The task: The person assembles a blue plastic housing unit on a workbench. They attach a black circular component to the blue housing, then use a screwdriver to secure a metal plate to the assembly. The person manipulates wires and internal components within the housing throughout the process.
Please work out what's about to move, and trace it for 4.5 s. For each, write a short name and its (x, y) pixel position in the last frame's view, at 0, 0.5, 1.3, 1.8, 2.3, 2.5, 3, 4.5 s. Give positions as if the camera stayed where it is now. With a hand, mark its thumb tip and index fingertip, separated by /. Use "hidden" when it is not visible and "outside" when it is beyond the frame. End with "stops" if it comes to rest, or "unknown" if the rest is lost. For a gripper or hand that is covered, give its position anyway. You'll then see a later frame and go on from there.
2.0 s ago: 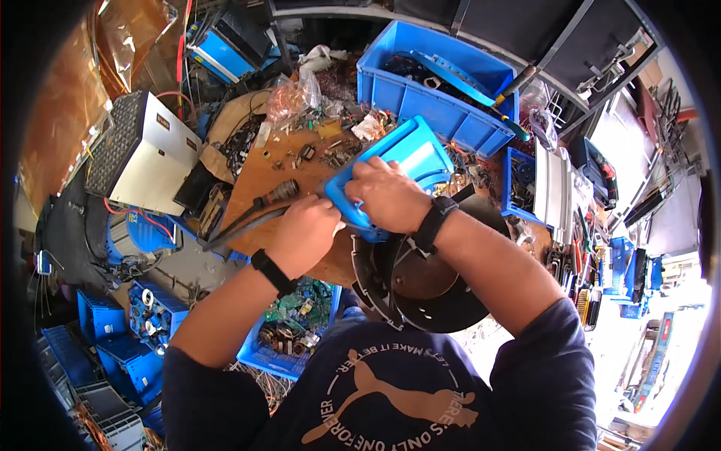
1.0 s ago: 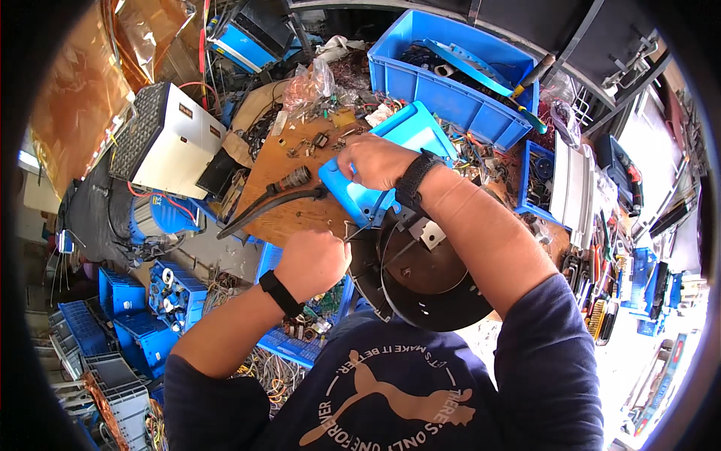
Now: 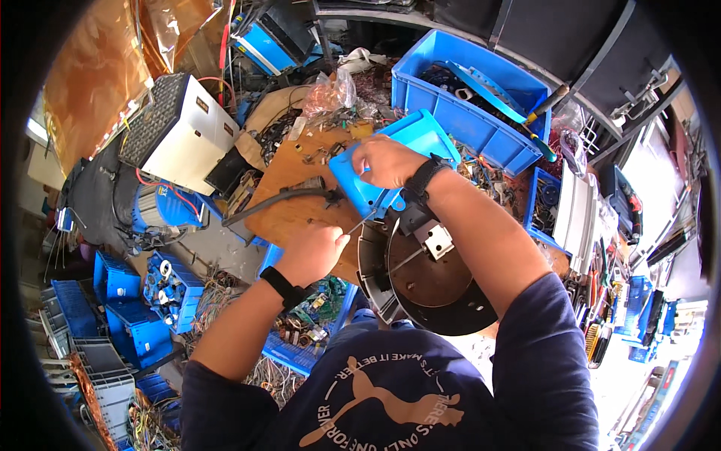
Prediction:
thin metal hex key: (359, 224) (359, 223) (397, 220) (379, 199) (387, 202) (386, 204) (385, 207) (387, 210)
left hand: (346, 237)/(331, 244) (344, 239)/(343, 250) (394, 214)/(397, 222) (376, 203)/(377, 198) (370, 205)/(369, 201) stops
right hand: (366, 180)/(361, 174) (387, 210)/(381, 205) (391, 196)/(390, 201) (394, 205)/(391, 202) (411, 204)/(407, 200) (412, 206)/(409, 203) (411, 213)/(410, 207) (412, 215)/(412, 211)

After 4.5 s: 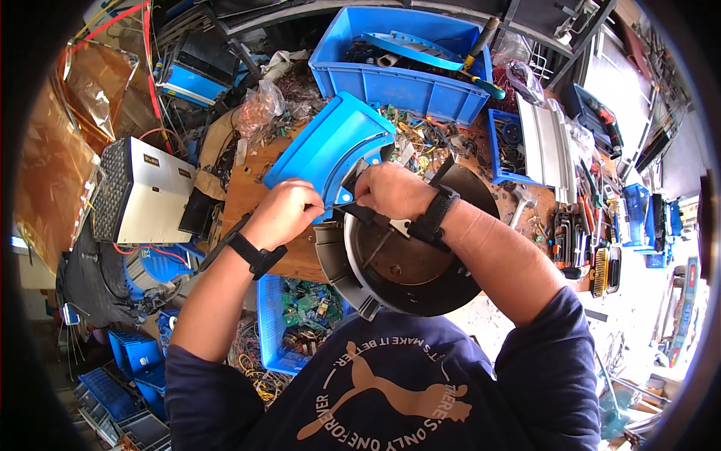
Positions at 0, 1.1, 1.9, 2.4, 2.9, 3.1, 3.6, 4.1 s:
thin metal hex key: (337, 207) (320, 208) hidden hidden hidden hidden hidden hidden
left hand: (319, 210)/(317, 208) (318, 209)/(315, 210) (291, 202)/(264, 157) (308, 214)/(279, 157) (297, 203)/(285, 154) (296, 206)/(283, 155) (288, 209)/(273, 158) (266, 247)/(264, 235)
right hand: (364, 204)/(363, 200) (358, 166)/(364, 165) (344, 175)/(354, 187) (302, 188)/(307, 183) (302, 250)/(305, 247) (331, 271)/(334, 269) (326, 247)/(326, 243) (309, 243)/(314, 241)

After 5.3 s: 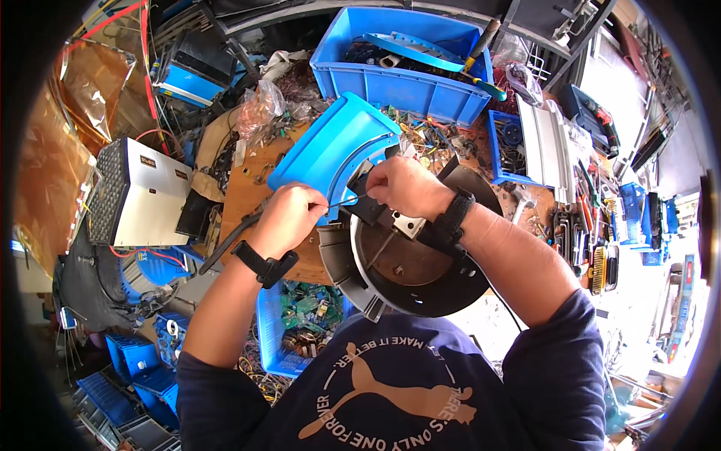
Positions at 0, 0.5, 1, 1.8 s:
right hand: (376, 194)/(373, 193) (380, 198)/(377, 197) (362, 176)/(359, 174) (375, 192)/(373, 193)

